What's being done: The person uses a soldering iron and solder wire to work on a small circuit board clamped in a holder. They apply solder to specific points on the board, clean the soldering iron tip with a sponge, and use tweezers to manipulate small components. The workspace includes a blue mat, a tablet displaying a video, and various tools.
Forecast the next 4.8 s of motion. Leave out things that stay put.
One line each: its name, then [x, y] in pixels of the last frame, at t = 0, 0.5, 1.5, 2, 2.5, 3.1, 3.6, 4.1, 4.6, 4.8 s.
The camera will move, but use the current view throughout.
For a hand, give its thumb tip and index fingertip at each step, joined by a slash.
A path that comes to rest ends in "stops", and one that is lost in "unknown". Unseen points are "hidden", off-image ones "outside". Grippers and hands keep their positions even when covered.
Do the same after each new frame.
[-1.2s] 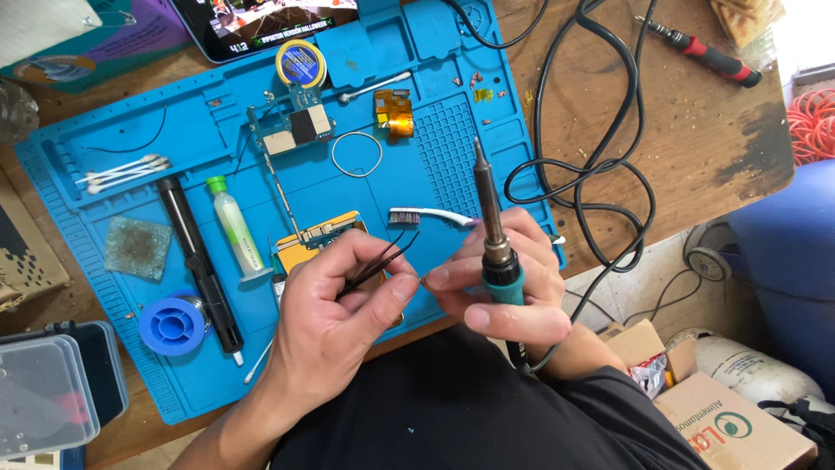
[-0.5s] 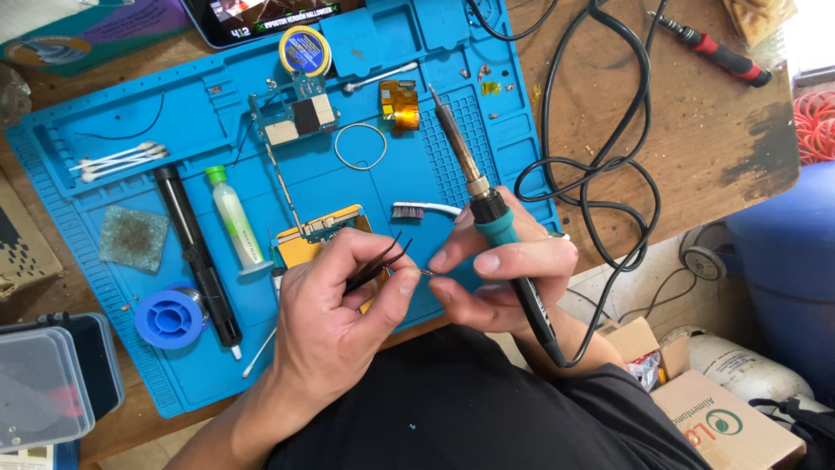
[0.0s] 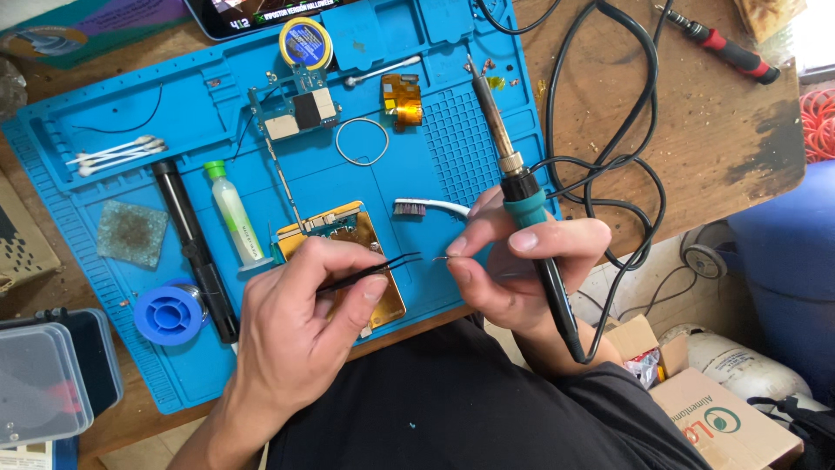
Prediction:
soldering iron with teal and black handle: [526, 209] [507, 200] [469, 203] [429, 218] [463, 204] [441, 274] [425, 293] stops
black curved tweezers: [357, 275] [364, 286] [374, 308] [374, 318] [294, 319] [304, 285] [312, 283] stops
tiny metal electronic component: [442, 257] [431, 255] [414, 274] hidden hidden hidden hidden hidden hidden hidden
left hand: [378, 281]/[373, 265] [386, 285]/[376, 276] [399, 301]/[393, 295] [352, 338]/[377, 329] [293, 293]/[310, 287] [308, 260]/[309, 264] [322, 263]/[317, 268] stops
right hand: [456, 265]/[528, 250] [444, 260]/[510, 240] [424, 279]/[475, 239] [401, 302]/[445, 250] [548, 286]/[458, 237] [459, 296]/[462, 269] [438, 320]/[436, 291] [431, 319]/[427, 295] stops

